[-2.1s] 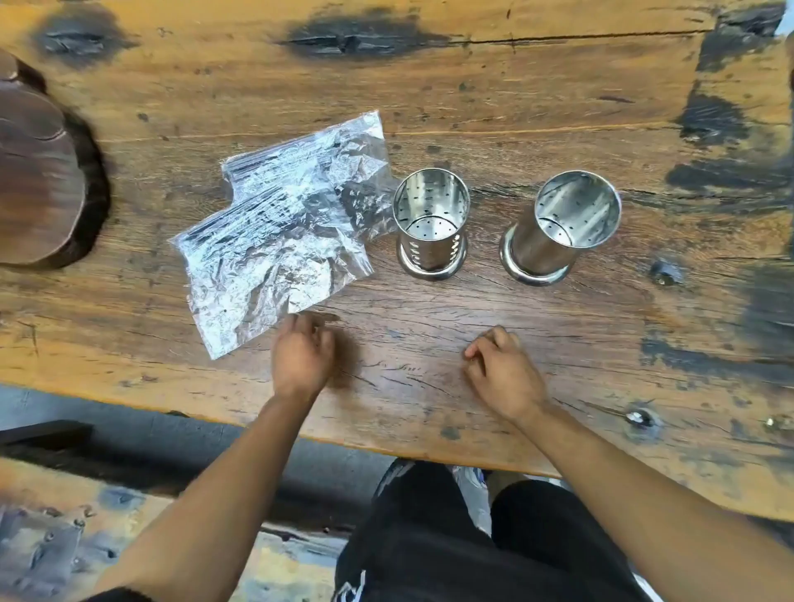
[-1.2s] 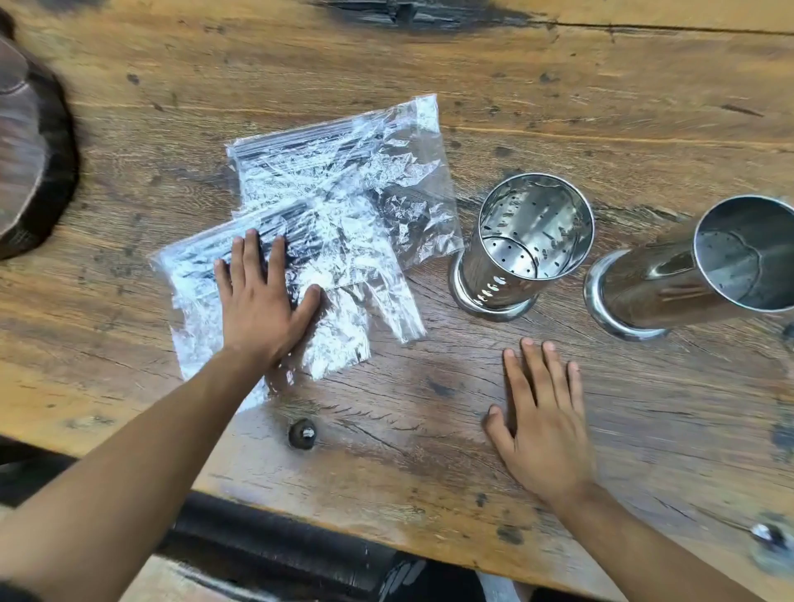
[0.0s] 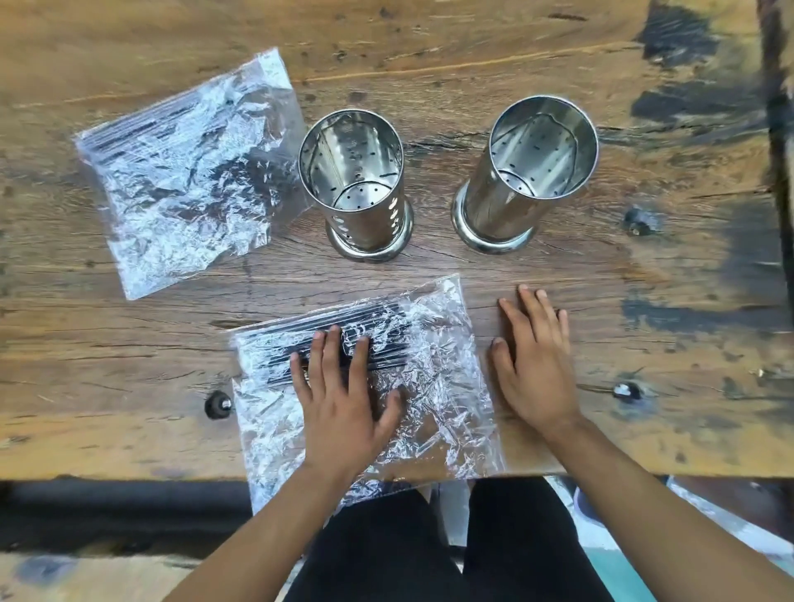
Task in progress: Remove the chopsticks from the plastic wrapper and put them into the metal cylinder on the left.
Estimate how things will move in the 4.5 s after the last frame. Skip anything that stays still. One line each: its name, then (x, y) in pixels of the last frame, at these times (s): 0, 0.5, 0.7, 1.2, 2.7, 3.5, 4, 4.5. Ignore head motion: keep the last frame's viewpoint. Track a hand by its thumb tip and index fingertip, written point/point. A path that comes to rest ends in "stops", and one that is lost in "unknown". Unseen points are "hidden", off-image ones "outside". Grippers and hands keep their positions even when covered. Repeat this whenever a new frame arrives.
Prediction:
clear plastic wrapper: (366, 391) (364, 395) (364, 394) (367, 394) (373, 394) (376, 394) stops
left hand: (389, 385)/(355, 337) (384, 350)/(357, 298) stops
right hand: (501, 337)/(507, 301) (447, 334)/(462, 333) (445, 334)/(460, 337) (455, 343)/(459, 351) (487, 320)/(513, 345) (485, 386)/(538, 413) (514, 420)/(555, 438) (480, 323)/(471, 306)

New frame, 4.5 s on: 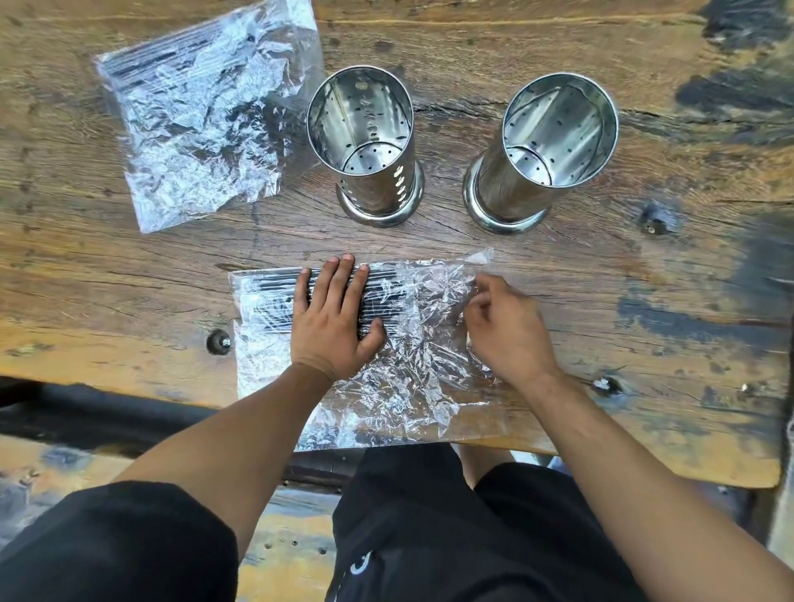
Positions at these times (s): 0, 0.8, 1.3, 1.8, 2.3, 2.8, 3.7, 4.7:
bundle of black chopsticks: (323, 299) (323, 299) (321, 300) (325, 303) (329, 305) (339, 304) (373, 301) (428, 310)
left hand: (374, 317)/(357, 265) (357, 305)/(337, 266) (362, 306)/(338, 265) (360, 305)/(338, 267) (359, 305)/(343, 270) (351, 302)/(336, 269) (356, 299)/(338, 265) (365, 302)/(339, 254)
right hand: (473, 301)/(468, 283) (390, 322)/(382, 288) (381, 337)/(384, 268) (378, 308)/(374, 280) (366, 325)/(357, 274) (362, 312)/(374, 304) (386, 314)/(387, 293) (414, 319)/(412, 289)

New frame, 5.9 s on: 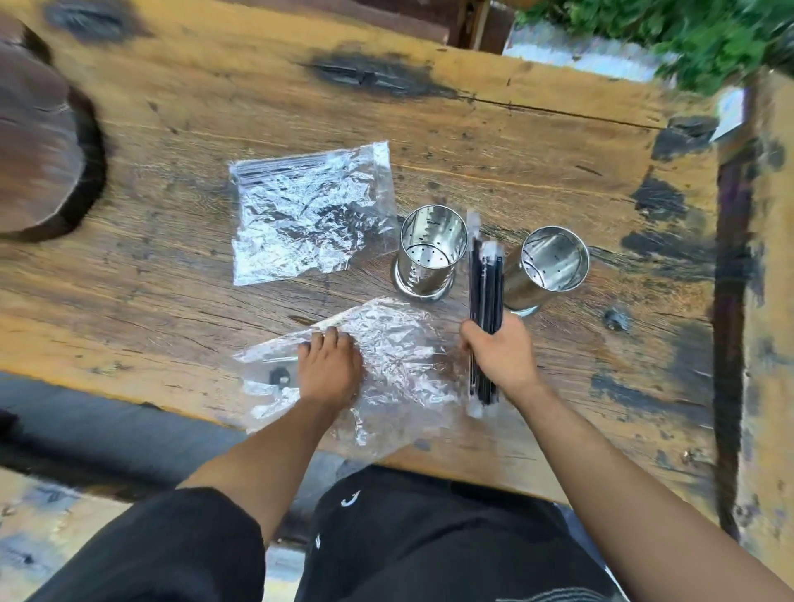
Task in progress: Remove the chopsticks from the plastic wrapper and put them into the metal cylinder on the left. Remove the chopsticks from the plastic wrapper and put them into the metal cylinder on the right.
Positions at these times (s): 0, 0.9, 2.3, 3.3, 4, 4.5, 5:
clear plastic wrapper: (354, 385) (352, 387) (351, 405) (187, 279) (233, 213) (232, 197) (231, 190)
clear plastic wrapper: (313, 213) (313, 213) (313, 213) (329, 222) (329, 266) (337, 327) (351, 360)
bundle of black chopsticks: (485, 323) (488, 187) (454, 228) stops
bundle of dark brown chopsticks: (285, 168) (285, 168) (285, 168) (285, 161) (298, 198) (314, 258) (329, 302)
left hand: (351, 348)/(341, 347) (362, 378)/(336, 342) (335, 385)/(326, 378) (155, 239)/(147, 241) (198, 183)/(188, 176) (251, 217)/(240, 196) (326, 355)/(327, 329)
right hand: (467, 326)/(467, 338) (456, 184)/(460, 193) (439, 394)/(443, 374) (308, 235)/(309, 218) (290, 284)/(301, 251) (303, 358)/(311, 314) (345, 398)/(349, 360)

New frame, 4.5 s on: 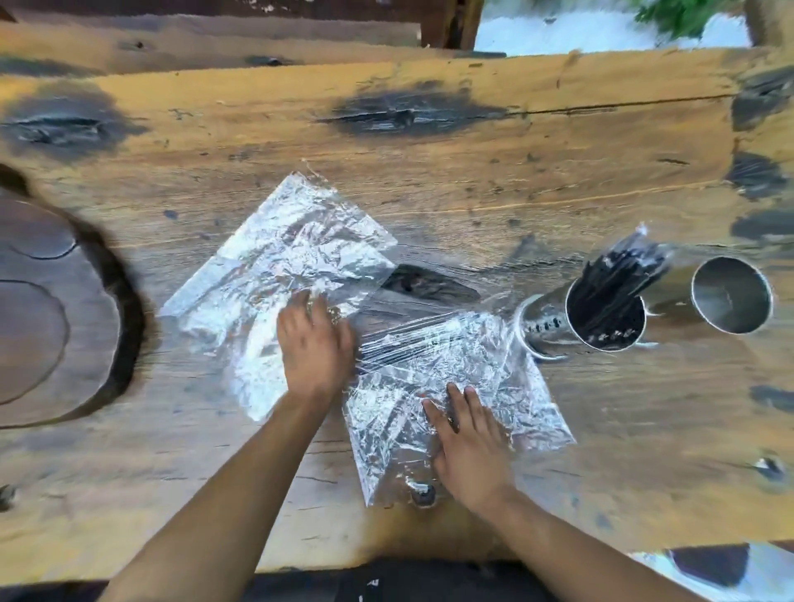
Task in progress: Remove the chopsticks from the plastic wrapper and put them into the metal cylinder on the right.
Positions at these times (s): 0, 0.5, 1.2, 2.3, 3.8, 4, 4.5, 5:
clear plastic wrapper: (447, 403) (497, 447) (636, 490) (637, 474) (649, 473) (649, 472) (662, 474) (650, 478)
bundle of dark brown chopsticks: (412, 341) (459, 394) (594, 430) (579, 413) (569, 406) stops
left hand: (340, 322)/(317, 300) (463, 449)/(450, 417) (584, 483)/(563, 443) (579, 434)/(558, 392) stops
right hand: (439, 461)/(429, 406) (507, 497)/(490, 447) (644, 509)/(622, 479) (709, 438)/(707, 440) (723, 494)/(759, 522) (729, 503)/(750, 515) (739, 441)/(739, 438) (689, 432)/(677, 419)

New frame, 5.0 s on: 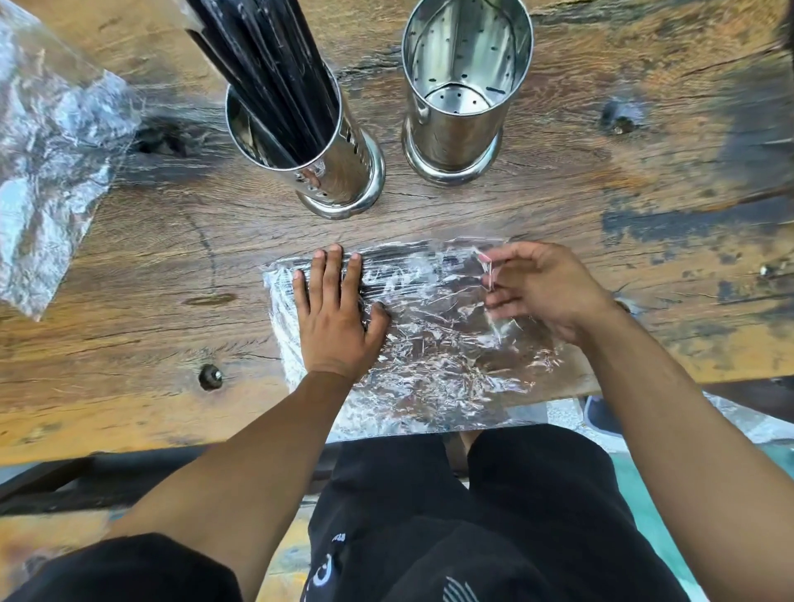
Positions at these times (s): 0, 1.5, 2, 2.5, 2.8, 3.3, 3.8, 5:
clear plastic wrapper: (409, 338) (411, 328) (407, 328) (406, 330) (406, 333) (401, 336) (399, 336) (387, 329)
bundle of dark brown chopsticks: (362, 268) (363, 278) (373, 283) (383, 289) (416, 285) (417, 292) (415, 291) (494, 203)
left hand: (374, 301)/(349, 254) (363, 292)/(323, 255) (365, 294)/(326, 257) (365, 294)/(328, 259) (366, 295)/(329, 255) (363, 297)/(328, 253) (364, 299)/(330, 255) (323, 298)/(304, 274)
right hand: (496, 281)/(481, 267) (413, 306)/(416, 255) unknown

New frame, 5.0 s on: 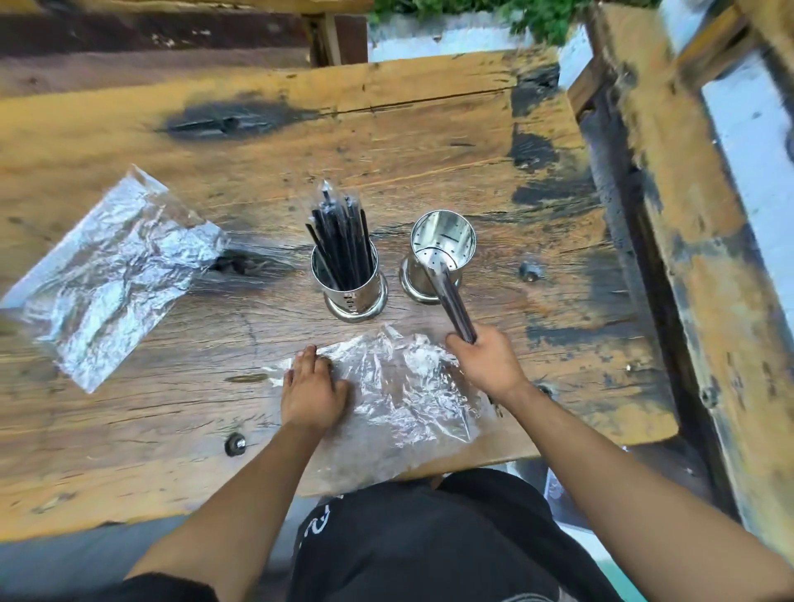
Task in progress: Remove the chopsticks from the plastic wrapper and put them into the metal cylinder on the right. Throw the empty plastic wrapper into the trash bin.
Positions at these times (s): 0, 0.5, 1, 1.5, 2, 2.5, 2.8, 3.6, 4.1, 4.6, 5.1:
clear plastic wrapper: (385, 403) (381, 398) (374, 401) (377, 400) (377, 399) (380, 399) (384, 400) (371, 406) (326, 455) (186, 496) (125, 452)
bundle of dark brown chopsticks: (459, 317) (524, 175) (496, 193) (468, 234) (451, 240) (449, 239) (450, 240) (454, 235) (454, 235) (454, 235) hidden
left hand: (340, 378)/(324, 361) (341, 378)/(322, 350) (344, 377)/(324, 354) (341, 377)/(324, 356) (341, 377)/(326, 358) (341, 375)/(323, 355) (344, 377)/(311, 346) (342, 390)/(319, 362) (274, 454)/(263, 453) (131, 488)/(125, 490) (68, 452)/(63, 456)
right hand: (448, 337)/(459, 355) (477, 187)/(483, 202) (466, 184)/(454, 195) (447, 229)/(449, 225) (456, 209)/(454, 211) (445, 211)/(444, 208) (439, 218)/(438, 223) (442, 384)/(449, 353) (389, 391)/(391, 362) (248, 385)/(255, 350) (95, 321)/(103, 280)

